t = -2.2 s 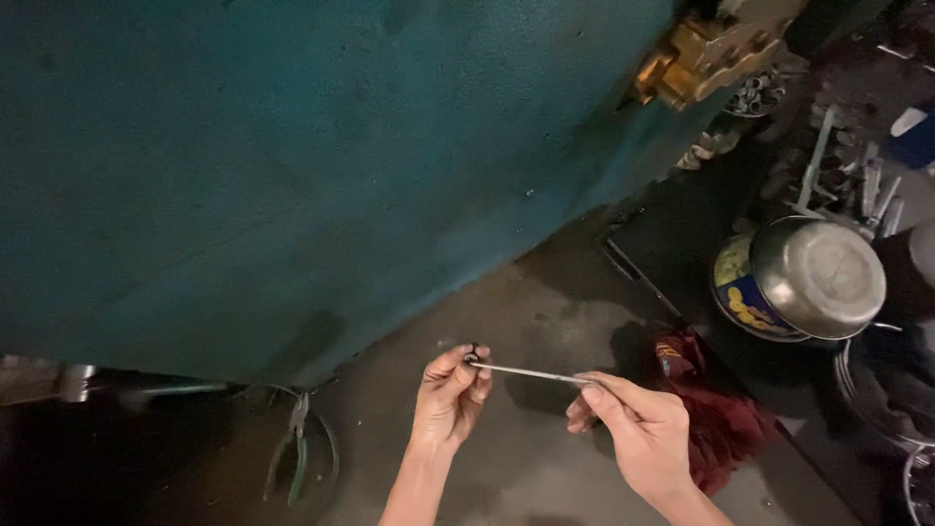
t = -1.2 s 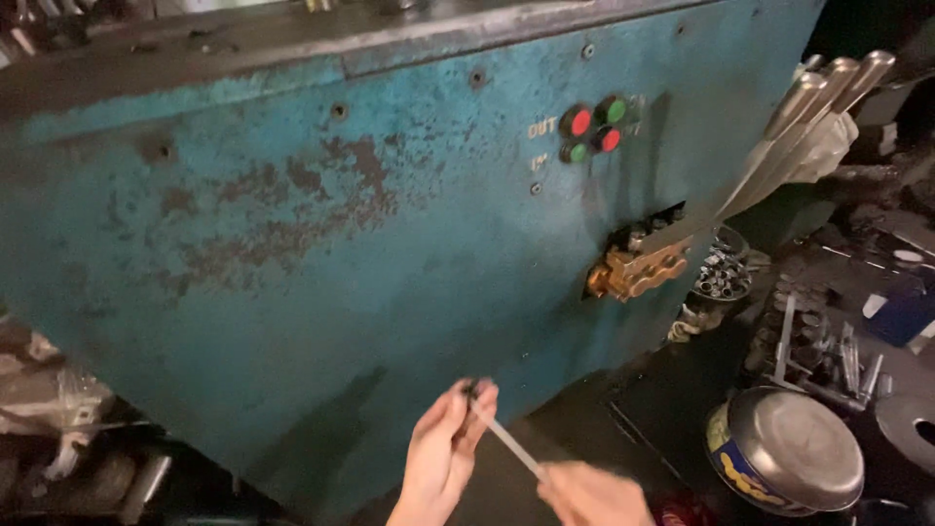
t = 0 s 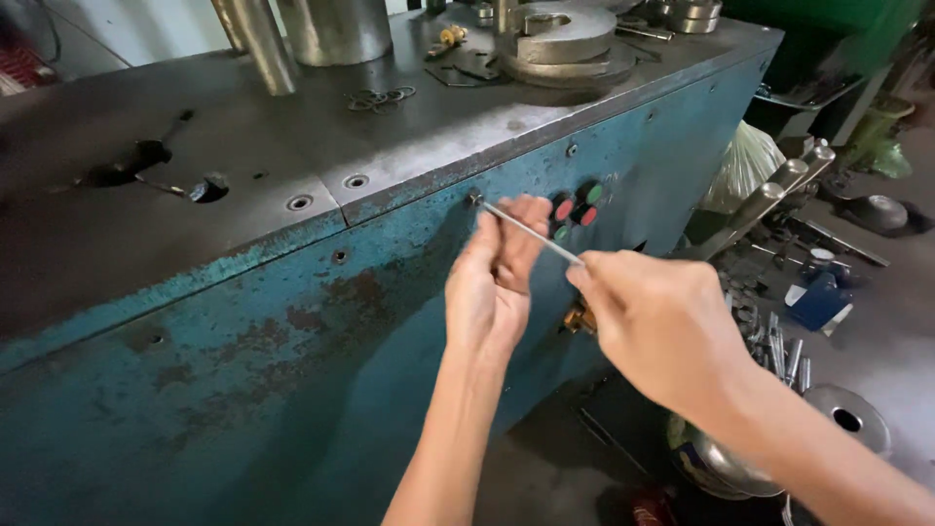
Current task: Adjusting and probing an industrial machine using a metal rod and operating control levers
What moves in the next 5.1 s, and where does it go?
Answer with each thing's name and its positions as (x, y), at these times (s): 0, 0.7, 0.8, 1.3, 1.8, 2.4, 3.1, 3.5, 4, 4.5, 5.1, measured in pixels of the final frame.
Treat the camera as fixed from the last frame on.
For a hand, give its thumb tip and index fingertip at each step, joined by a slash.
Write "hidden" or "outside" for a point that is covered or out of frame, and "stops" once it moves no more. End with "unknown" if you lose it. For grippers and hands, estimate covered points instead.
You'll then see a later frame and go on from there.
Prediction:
L-shaped metal hex key: (535, 235) (554, 243) (559, 233) (551, 237) (561, 245) (558, 239) (559, 249) (554, 241) (540, 243) (546, 257) (544, 242)
small dark screw: (476, 199) (484, 201) (485, 200) (487, 200) (495, 209) (492, 202) (489, 205) (484, 207) (479, 195) (486, 203) (481, 207)
left hand: (483, 217)/(509, 204) (514, 219)/(526, 208) (513, 216)/(525, 206) (515, 211)/(527, 203) (508, 210)/(524, 204) (505, 208)/(520, 195) (507, 213)/(522, 198) (509, 213)/(520, 207) (503, 218)/(516, 198) (497, 221)/(509, 203) (505, 220)/(515, 214)
right hand: (585, 281)/(582, 273) (619, 261)/(610, 271) (604, 277)/(622, 212) (591, 259)/(589, 310) (617, 258)/(615, 262) (587, 283)/(592, 295) (620, 259)/(591, 235) (588, 284)/(588, 301) (582, 287)/(581, 289) (600, 295)/(608, 287) (597, 246)/(579, 271)

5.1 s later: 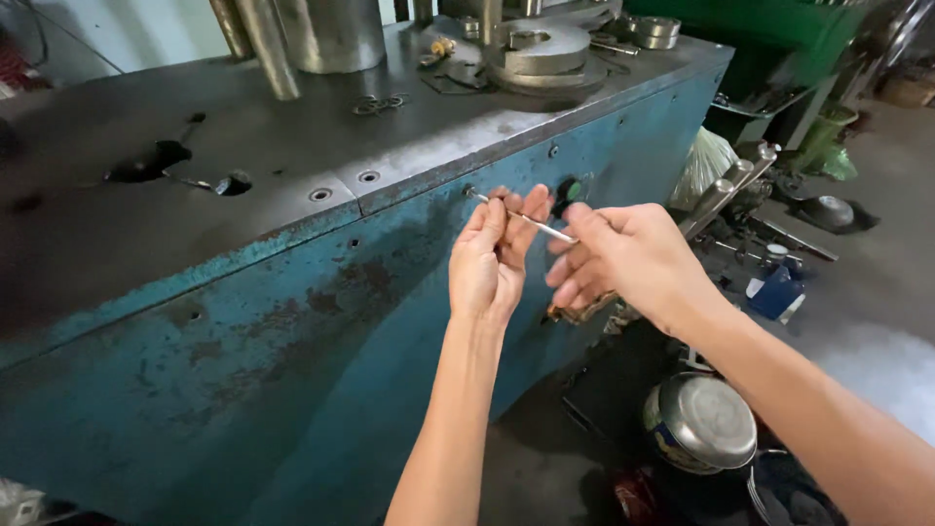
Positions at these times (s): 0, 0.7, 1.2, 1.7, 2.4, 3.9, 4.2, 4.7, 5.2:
L-shaped metal hex key: (529, 221) (525, 215) (522, 218) (524, 224) (529, 221) (533, 232) (536, 232) (561, 301) hidden
small dark screw: (470, 191) (476, 186) (468, 188) (471, 193) (472, 191) (481, 194) (483, 194) (446, 189) (446, 189)
left hand: (492, 204)/(502, 198) (484, 195)/(495, 188) (485, 194)/(497, 183) (478, 194)/(491, 189) (481, 192)/(496, 183) (482, 195)/(496, 186) (477, 195)/(495, 191) (513, 264)/(532, 265) (541, 493)/(535, 505)
right hand: (576, 220)/(561, 245) (562, 245)/(548, 231) (563, 235)/(554, 270) (558, 214)/(549, 271) (555, 249)/(578, 273) (574, 223)/(562, 260) (592, 254)/(593, 223) (611, 342)/(595, 304) (804, 506)/(798, 499)

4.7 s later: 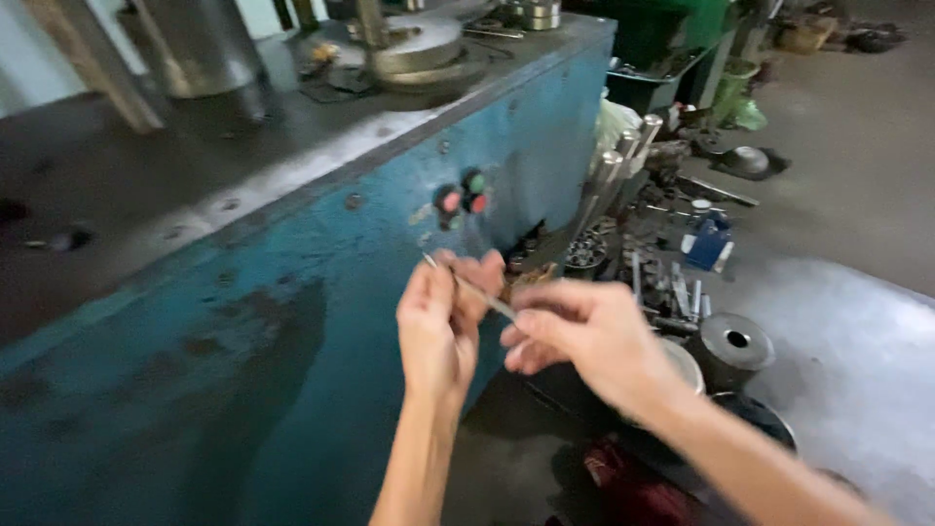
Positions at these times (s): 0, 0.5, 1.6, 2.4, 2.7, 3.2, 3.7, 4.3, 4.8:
L-shaped metal hex key: (482, 295) hidden outside outside outside outside (600, 0) outside (580, 32)
left hand: (433, 266)/(452, 264) (512, 491)/(507, 504) (902, 205)/(921, 218) (915, 203)/(904, 216) (855, 83)/(858, 110) outside (530, 33)/(538, 31) (543, 3)/outside (581, 22)/(577, 45)
right hand: (530, 327)/(516, 293) (740, 455)/(734, 449) outside outside outside outside outside outside (637, 28)/(648, 40)

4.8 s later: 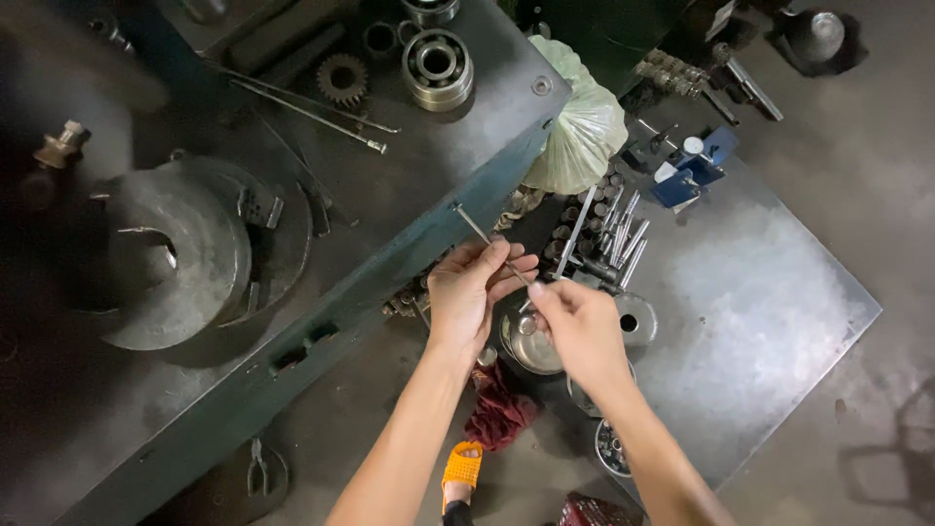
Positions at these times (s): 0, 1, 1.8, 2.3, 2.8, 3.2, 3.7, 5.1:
right hand: (537, 289)/(536, 310) (528, 294)/(535, 301) (525, 295)/(531, 305) (558, 287)/(548, 269) (522, 290)/(549, 269) (551, 288)/(544, 297) (530, 300)/(540, 286) (537, 274)/(528, 294)

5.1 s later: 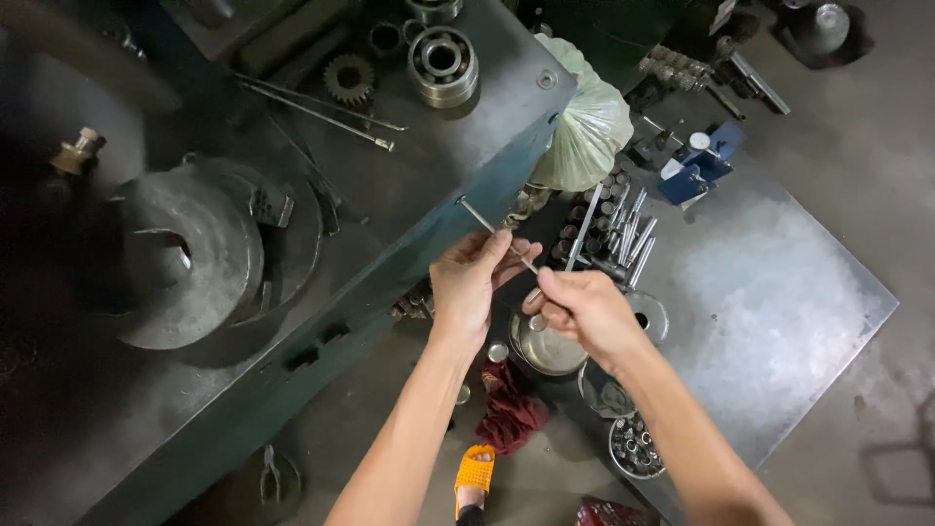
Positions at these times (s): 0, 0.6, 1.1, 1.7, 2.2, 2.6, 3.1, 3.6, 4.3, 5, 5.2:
L-shaped metal hex key: (504, 240) (501, 243) (550, 225) (590, 194) (606, 183) (614, 174) (653, 225) (600, 315) (542, 235) (533, 240) (530, 242)
left hand: (505, 232)/(506, 237) (468, 211)/(479, 214) (522, 203)/(532, 195) (559, 158)/(568, 150) (578, 166)/(590, 158) (587, 154)/(596, 148) (627, 182)/(632, 179) (580, 295)/(586, 291) (531, 216)/(532, 205) (520, 222)/(523, 213) (514, 225)/(521, 217)
right hand: (542, 277)/(534, 297) (526, 285)/(531, 278) (582, 268)/(583, 261) (613, 227)/(618, 226) (638, 218)/(633, 217) (647, 197)/(642, 200) (673, 264)/(677, 253) (623, 357)/(619, 340) (555, 264)/(552, 258) (548, 267)/(547, 263) (549, 272)/(543, 267)

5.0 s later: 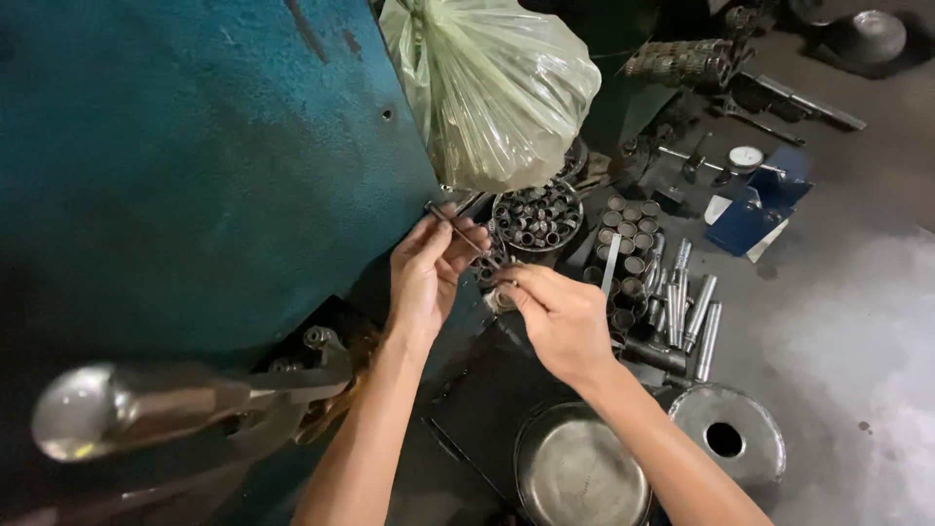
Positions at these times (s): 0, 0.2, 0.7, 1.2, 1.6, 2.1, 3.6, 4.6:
L-shaped metal hex key: (467, 241) (464, 247) (482, 258) (477, 242) (470, 233) (488, 231) hidden outside
left hand: (446, 221)/(451, 205) (439, 230)/(450, 215) (442, 228)/(455, 223) (444, 216)/(459, 213) (435, 210)/(450, 208) (461, 416)/(471, 423) outside outside
right hand: (501, 282)/(496, 275) (505, 292)/(490, 284) (512, 287)/(514, 298) (513, 268)/(503, 296) (507, 283)/(499, 254) (512, 211)/(502, 245) outside outside

